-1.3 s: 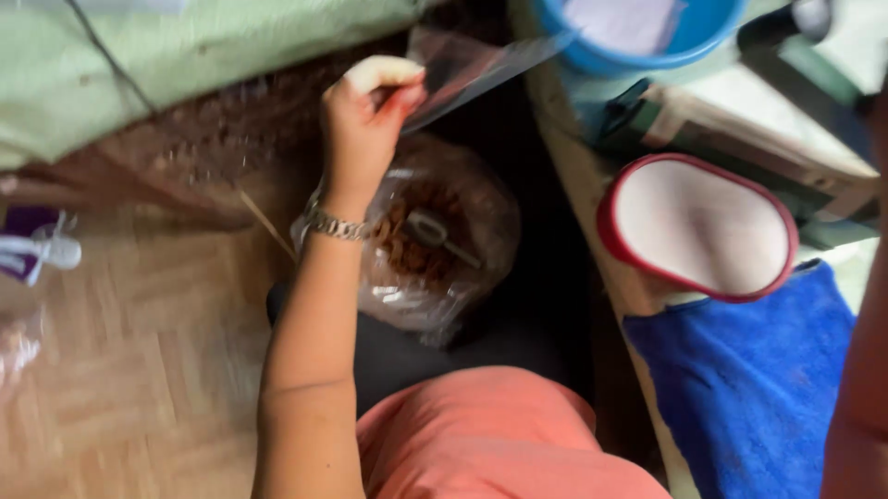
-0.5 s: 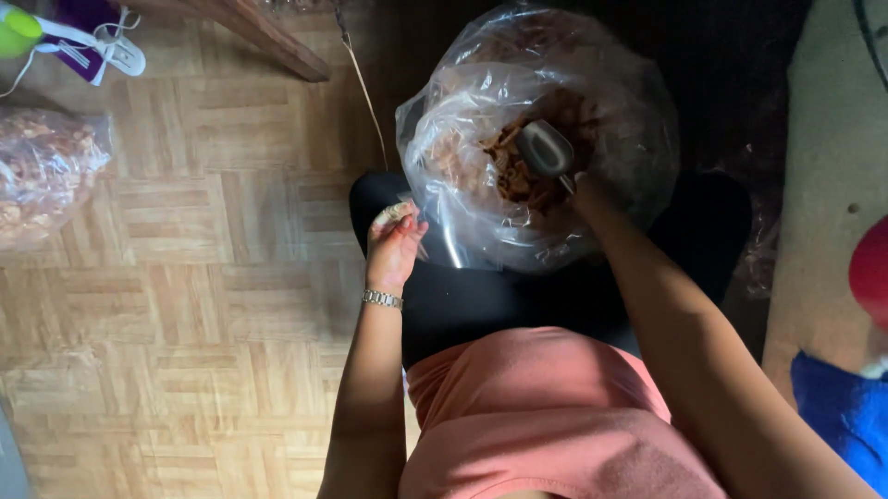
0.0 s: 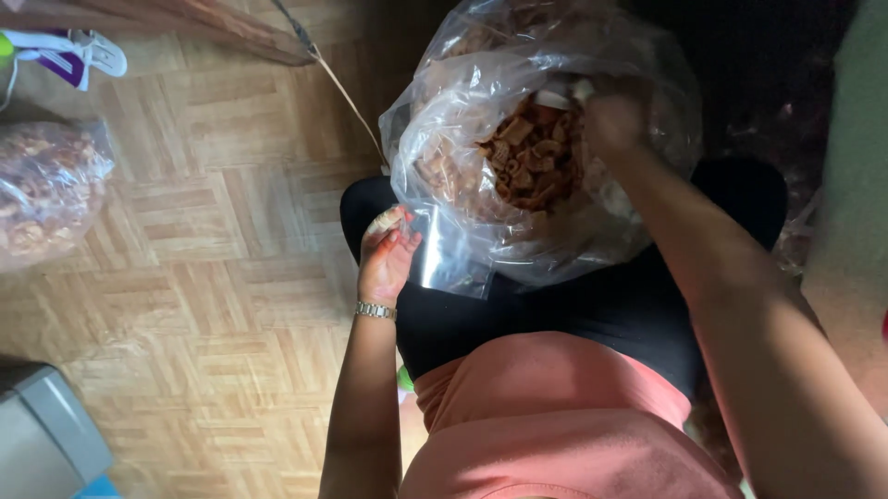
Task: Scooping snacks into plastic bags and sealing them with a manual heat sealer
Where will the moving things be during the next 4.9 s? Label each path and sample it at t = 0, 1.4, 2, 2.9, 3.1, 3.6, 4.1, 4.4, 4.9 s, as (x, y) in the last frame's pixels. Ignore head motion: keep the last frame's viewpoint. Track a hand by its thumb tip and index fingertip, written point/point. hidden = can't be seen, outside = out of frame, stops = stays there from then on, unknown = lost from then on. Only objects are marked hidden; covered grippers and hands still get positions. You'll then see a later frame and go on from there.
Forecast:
metal scoop: (558, 97) (567, 169) (611, 236) (591, 268) (597, 270) (593, 287) (595, 281) (573, 218) (503, 464)
small clear plastic bag: (451, 252) (444, 218) (543, 208) (548, 217) (556, 224) (558, 220) (524, 197) (517, 206) (547, 254)
left hand: (396, 235)/(397, 215) (424, 222)/(425, 202) (524, 193)/(546, 137) (537, 193)/(534, 200) (545, 201)/(544, 190) (550, 204)/(547, 178) (512, 187)/(498, 167) (497, 205)/(493, 207) (551, 232)/(541, 208)
right hand: (599, 115)/(600, 119) (606, 191)/(607, 166) (659, 255)/(650, 214) (636, 254)/(667, 248) (641, 245)/(662, 235) (643, 230)/(651, 245) (655, 244)/(674, 235) (597, 205)/(605, 183) (576, 265)/(577, 257)

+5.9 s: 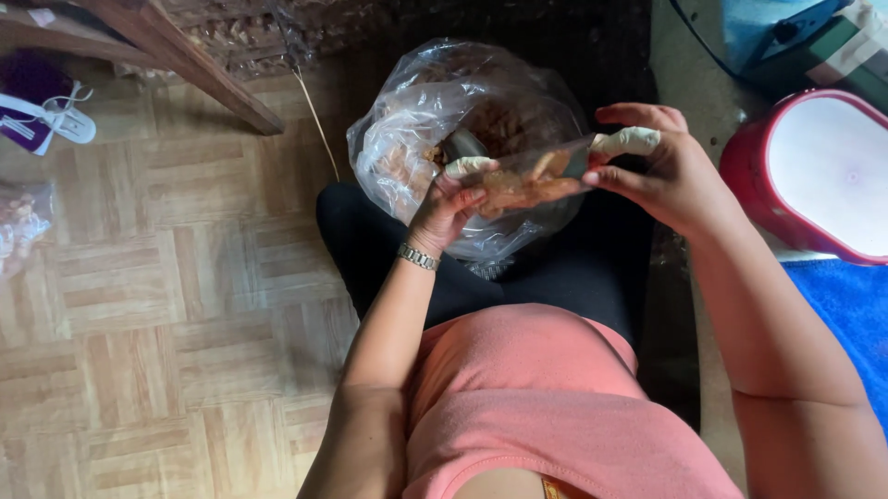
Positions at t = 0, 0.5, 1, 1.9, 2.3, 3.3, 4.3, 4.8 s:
small clear plastic bag: (530, 180) (528, 180) (534, 183) (542, 183) (539, 179) (541, 176) (582, 153) (582, 167)
left hand: (482, 193)/(489, 165) (485, 170)/(491, 159) (499, 185)/(501, 164) (512, 182)/(514, 144) (490, 176)/(500, 165) (515, 189)/(513, 136) (526, 168)/(530, 131) (539, 186)/(538, 120)
right hand: (590, 179)/(594, 158) (580, 183)/(581, 160) (592, 183)/(594, 167) (588, 197)/(591, 167) (612, 182)/(607, 159) (584, 196)/(589, 183) (621, 172)/(620, 139) (624, 174)/(620, 160)

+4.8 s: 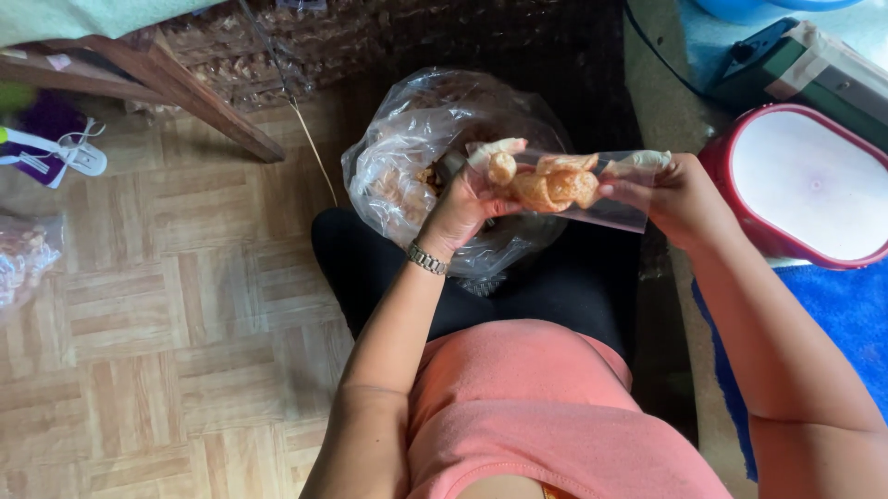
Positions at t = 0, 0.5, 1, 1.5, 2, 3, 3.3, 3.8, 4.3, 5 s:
small clear plastic bag: (562, 186) (666, 157) outside outside outside outside outside outside (872, 100) (808, 150)
left hand: (522, 205)/(519, 144) (648, 224)/(701, 119) (880, 166)/outside outside outside outside outside outside (818, 12)/outside (833, 35)/(867, 8)
right hand: (602, 191)/(598, 179) (702, 142)/(767, 152) outside outside outside outside outside outside outside outside

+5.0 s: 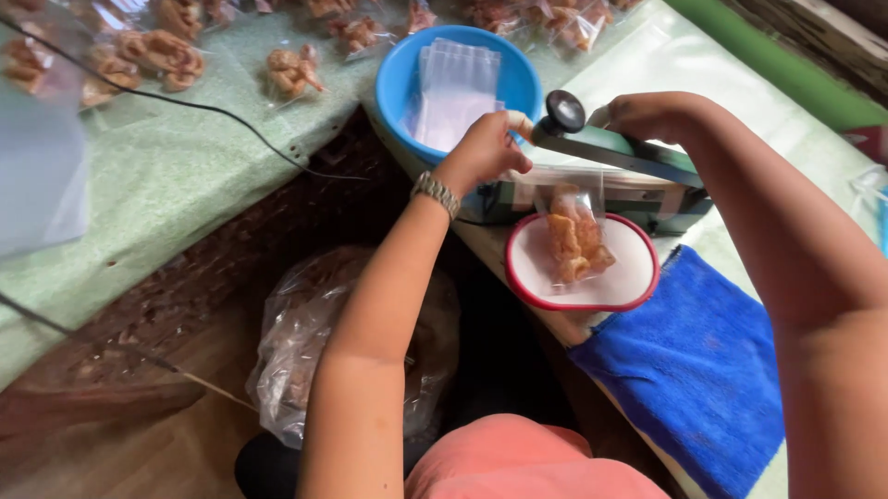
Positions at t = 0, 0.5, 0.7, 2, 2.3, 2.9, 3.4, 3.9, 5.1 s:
green heat sealer lever with black knob: (617, 151) (600, 152) (596, 152) (580, 117) (585, 119) (601, 164) (615, 160) (618, 159) (610, 151)
left hand: (527, 167)/(533, 147) (543, 149)/(557, 144) (545, 148)/(556, 135) (587, 79)/(568, 107) (588, 77)/(568, 106) (574, 73)/(556, 74) (594, 251)/(552, 219) (554, 257)/(543, 218) (505, 155)/(478, 153)
right hand: (610, 131)/(601, 141) (604, 152)/(614, 160) (607, 146)/(617, 157) (610, 148)/(618, 162) (610, 147)/(624, 160) (603, 145)/(621, 158) (612, 124)/(615, 123) (613, 127)/(615, 128) (614, 132)/(611, 129)

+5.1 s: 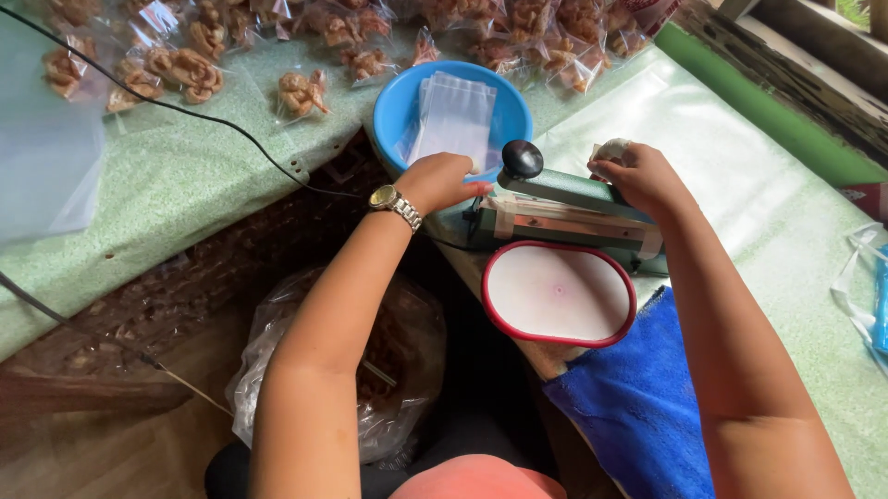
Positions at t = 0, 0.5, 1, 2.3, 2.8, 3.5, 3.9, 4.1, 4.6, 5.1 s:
metal scoop: (372, 369) (372, 369) (372, 369) (323, 334) (350, 369) (343, 348) (352, 343) (352, 346) (353, 350) (352, 367)
small clear plastic bag: (452, 122) (447, 114) (289, 301) (321, 376) (303, 401) (263, 407) (302, 422) (325, 434) (309, 411) (332, 389)
left hand: (487, 186)/(463, 182) (423, 132)/(419, 74) (241, 348)/(220, 325) (316, 406)/(318, 392) (290, 397)/(293, 379) (243, 398)/(238, 393) (284, 412)/(287, 403) (305, 429)/(307, 429) (294, 409)/(286, 392) (316, 386)/(312, 359)

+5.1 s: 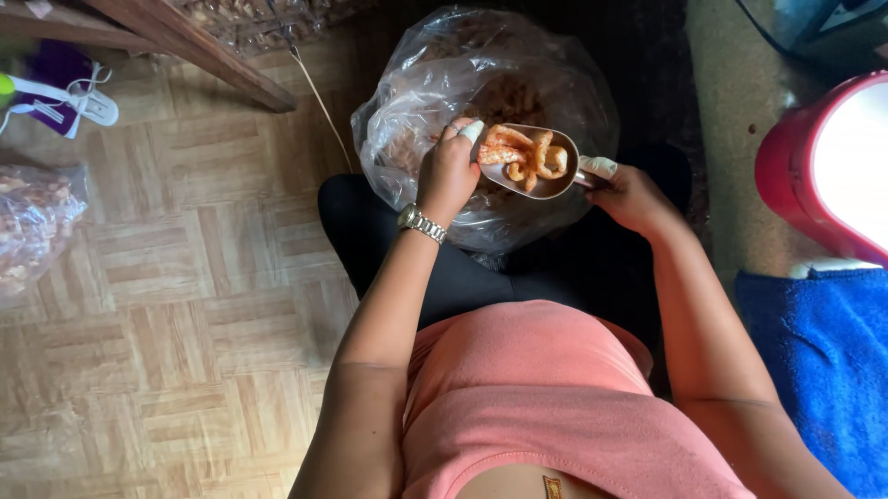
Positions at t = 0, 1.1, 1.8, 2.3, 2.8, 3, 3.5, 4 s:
metal scoop: (530, 161) (527, 162) (538, 125) (529, 168) (529, 168) (529, 168) (529, 168) hidden
small clear plastic bag: (479, 173) (505, 173) (472, 150) (493, 161) outside outside outside outside
left hand: (469, 162)/(477, 129) (503, 160)/(508, 139) (457, 158)/(459, 135) (481, 137)/(517, 127) (884, 216)/outside outside outside outside
right hand: (570, 193)/(562, 162) (565, 174)/(587, 169) (572, 156)/(594, 150) (534, 170)/(539, 113) outside outside outside outside

